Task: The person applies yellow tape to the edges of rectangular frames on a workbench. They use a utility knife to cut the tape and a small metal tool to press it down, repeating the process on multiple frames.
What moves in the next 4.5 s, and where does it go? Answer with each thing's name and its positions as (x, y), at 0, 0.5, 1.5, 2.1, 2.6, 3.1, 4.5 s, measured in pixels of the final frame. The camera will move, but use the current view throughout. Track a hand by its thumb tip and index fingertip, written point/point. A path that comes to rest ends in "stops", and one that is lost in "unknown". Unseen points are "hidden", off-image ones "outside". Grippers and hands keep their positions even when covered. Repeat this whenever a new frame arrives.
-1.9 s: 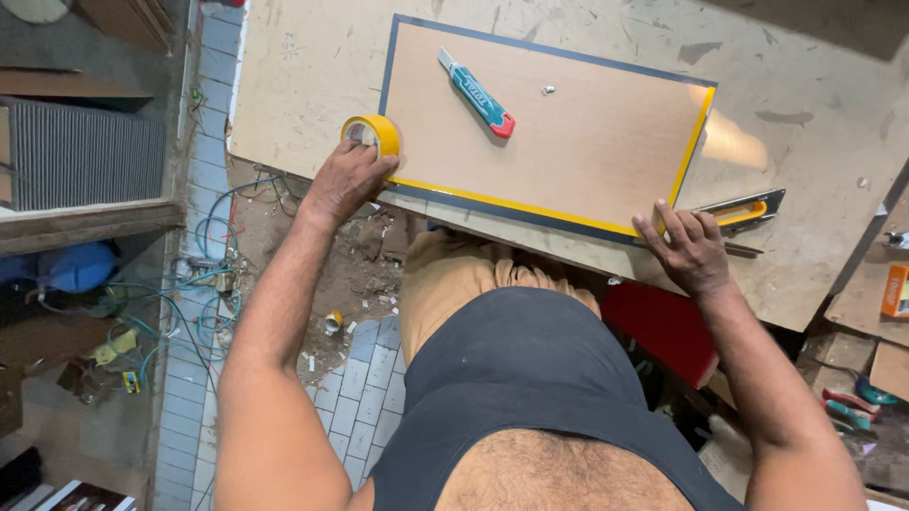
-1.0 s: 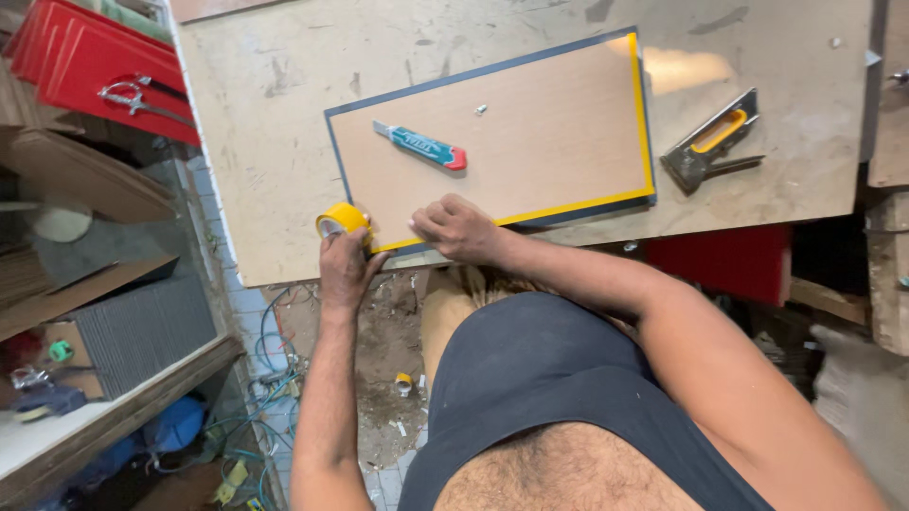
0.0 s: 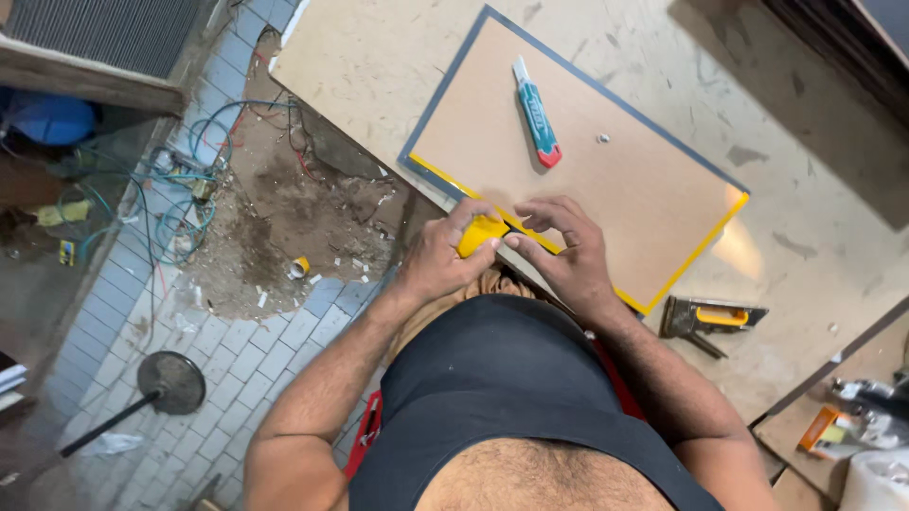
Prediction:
yellow tape roll: (480, 234) (445, 248) (434, 242) (439, 241) (435, 242) (433, 252) (411, 232)
teal and red utility knife: (537, 116) (537, 116) (537, 116) (537, 116) (537, 116) (463, 242) hidden
left hand: (497, 242)/(490, 210) (467, 244)/(451, 215) (450, 232)/(440, 224) (453, 230)/(447, 222) (451, 231)/(449, 230) (452, 228)/(450, 232) (450, 234)/(426, 225)
right hand: (513, 244)/(522, 215) (530, 153)/(540, 152) (524, 98)/(535, 98) (529, 102)/(549, 72) (487, 205)/(516, 142) (488, 252)/(488, 232) (467, 236)/(444, 227)

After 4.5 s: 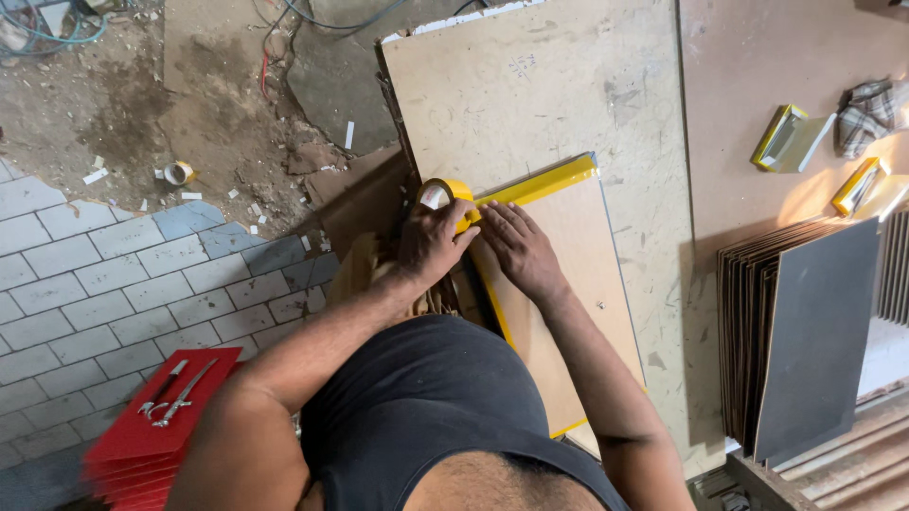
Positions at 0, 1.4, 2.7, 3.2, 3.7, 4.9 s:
yellow tape roll: (446, 203) (482, 172) (631, 189) (628, 191) (622, 192) (612, 95)
left hand: (478, 229)/(469, 209) (510, 199)/(501, 169) (619, 197)/(616, 186) (616, 199)/(616, 186) (608, 193)/(608, 181) (596, 113)/(592, 112)
right hand: (492, 241)/(479, 220) (655, 192)/(656, 193) (647, 368)/(643, 371) (649, 367)/(642, 373) (565, 245)/(617, 243) (640, 324)/(663, 364)

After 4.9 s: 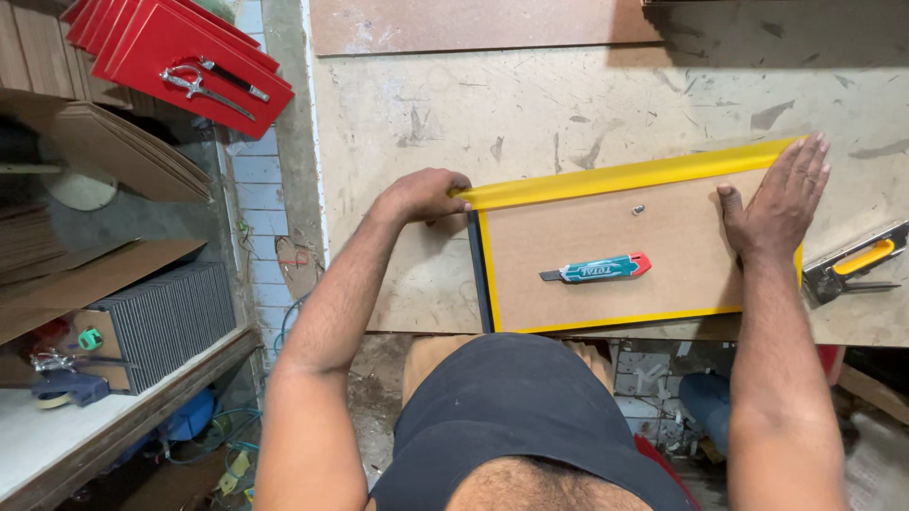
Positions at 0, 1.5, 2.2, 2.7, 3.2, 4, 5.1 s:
yellow tape roll: (452, 199) (452, 193) (448, 186) (385, 204) (400, 193) stops
teal and red utility knife: (599, 268) (562, 259) (475, 232) (546, 279) (549, 289) (549, 289) (569, 267)
left hand: (465, 208)/(465, 196) (461, 206)/(454, 192) (459, 200)/(454, 190) (417, 208)/(417, 192) (521, 208)/(519, 192) (519, 193)/(512, 188) (641, 271)/(613, 234)
right hand: (714, 183)/(800, 140) (560, 280)/(573, 260) (463, 249)/(482, 248) (530, 288)/(554, 263) (554, 219)/(546, 196) (707, 176)/(690, 158) (877, 254)/(894, 254)

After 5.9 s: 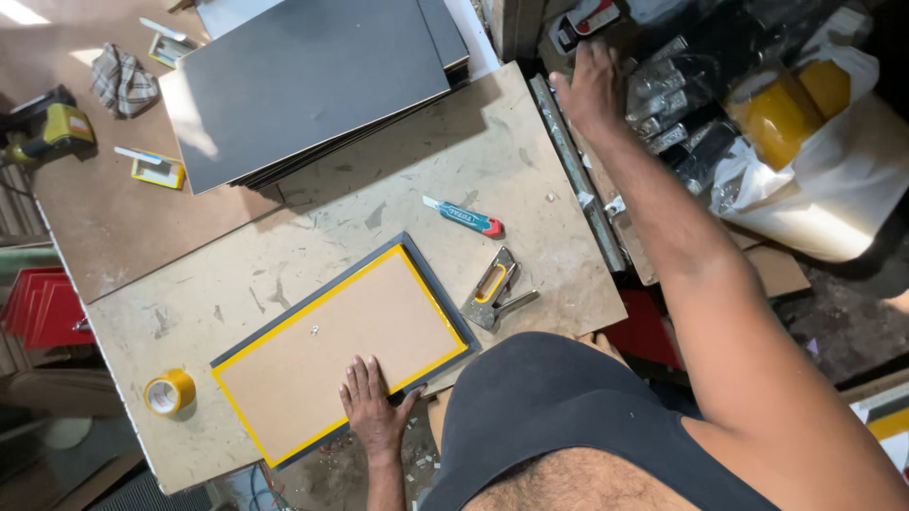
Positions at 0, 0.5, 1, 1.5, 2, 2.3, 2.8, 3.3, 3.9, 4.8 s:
rectangular frame with brown backing: (344, 352) (366, 396) (277, 421) (267, 382) (275, 377) (261, 392) (263, 456) (287, 411) stops
metal staple gun with yellow handle: (496, 291) (496, 291) (496, 291) (496, 291) (496, 291) (496, 291) (496, 291) (496, 291) (474, 304) (448, 341)
white card corner protector: hidden hidden (530, 149) (373, 268) (373, 270) (359, 284) (384, 381) (391, 368) (387, 354) (387, 357)
left hand: (421, 394)/(368, 358) (403, 435)/(388, 404) (312, 415)/(287, 385) (359, 298)/(331, 283) (350, 293)/(328, 280) (352, 305)/(336, 290) (336, 448)/(300, 405) (340, 440)/(329, 407) (393, 368)/(379, 360) (394, 364)/(379, 353)
right hand: (550, 71)/(582, 37) (595, 50)/(601, 30) (572, 137)/(569, 144) (405, 263)/(409, 253) (389, 268)/(396, 258) (382, 283)/(381, 266) (392, 389)/(391, 370) (407, 373)/(400, 372) (430, 369)/(417, 330) (399, 372)/(420, 363)

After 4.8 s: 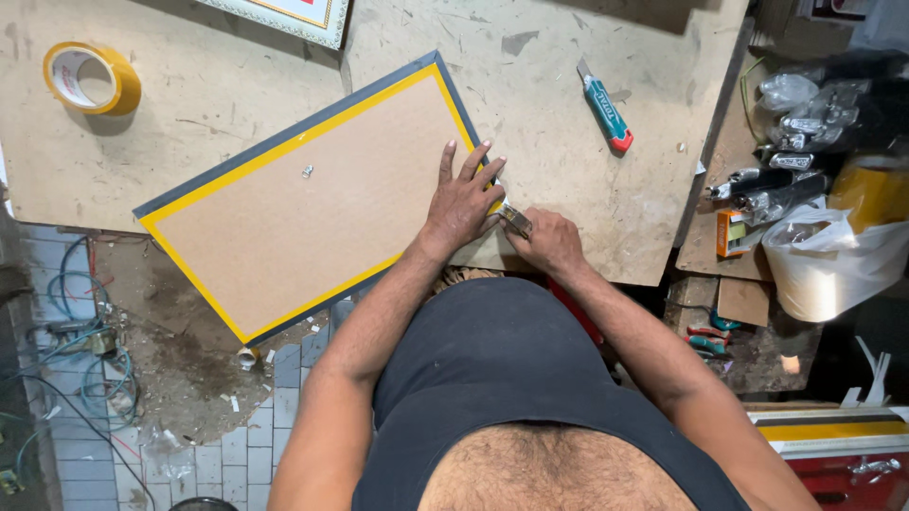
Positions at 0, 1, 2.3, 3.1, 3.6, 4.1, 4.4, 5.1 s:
rectangular frame with brown backing: (324, 199) (304, 335) (735, 455) (858, 490) outside (400, 303) (322, 223) (319, 198)
metal staple gun with yellow handle: (516, 220) (578, 155) (578, 155) (578, 155) (578, 155) (578, 155) (578, 155) (560, 184)
white card corner protector: (497, 203) hidden hidden hidden hidden (330, 173) hidden hidden
white card corner protector: hidden hidden hidden outside (860, 468) (548, 303) (485, 219) (472, 195)
left hand: (499, 214)/(493, 195) (227, 441)/(218, 422) (805, 305)/(861, 312) (903, 343)/outside (843, 486)/outside (502, 365)/(488, 331) (464, 263)/(458, 224) (479, 211)/(464, 200)
right hand: (501, 225)/(523, 227) (485, 232)/(464, 201) unknown

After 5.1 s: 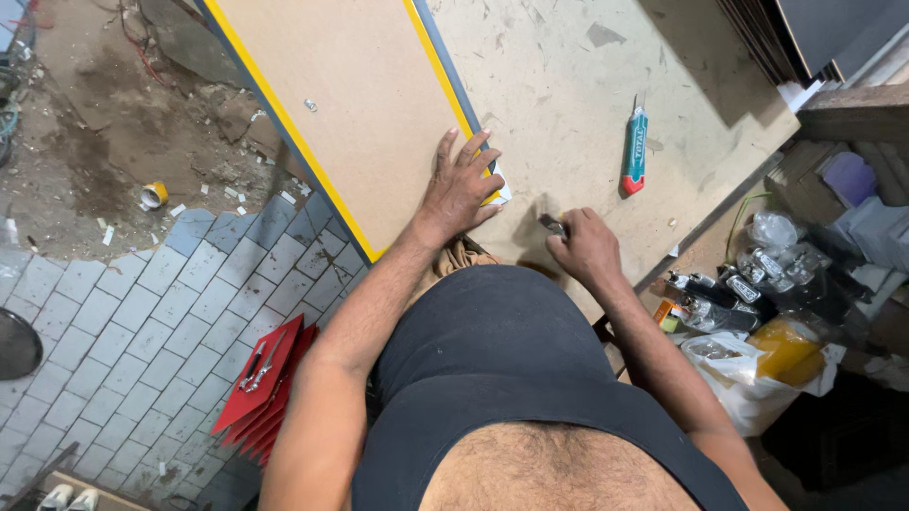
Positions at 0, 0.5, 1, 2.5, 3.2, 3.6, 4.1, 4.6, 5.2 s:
rectangular frame with brown backing: (355, 92) (359, 92) (396, 86) (627, 176) (676, 212) (687, 212) (638, 217) (507, 179) (437, 89)
metal staple gun with yellow handle: (557, 227) (518, 208) (621, 236) stops
white card corner protector: (501, 190) (499, 190) (539, 193) hidden hidden hidden hidden (665, 143) (607, 34)
white card corner protector: hidden hidden hidden (879, 260) (725, 220) (757, 222) (730, 272) (615, 264) (573, 200)
left hand: (497, 208)/(491, 190) (493, 206)/(492, 188) (356, 132)/(303, 119) (704, 271)/(721, 252) (735, 229)/(783, 203) (750, 233)/(775, 219) (696, 277)/(746, 261) (490, 234)/(517, 217) (556, 216)/(581, 184)
right hand: (552, 238)/(566, 233) (504, 217)/(525, 221) (529, 230)/(544, 199) (881, 255)/(887, 263) (703, 225)/(713, 220) (734, 233)/(755, 233) (703, 271)/(729, 267) (617, 275)/(625, 270) (575, 213)/(577, 201)

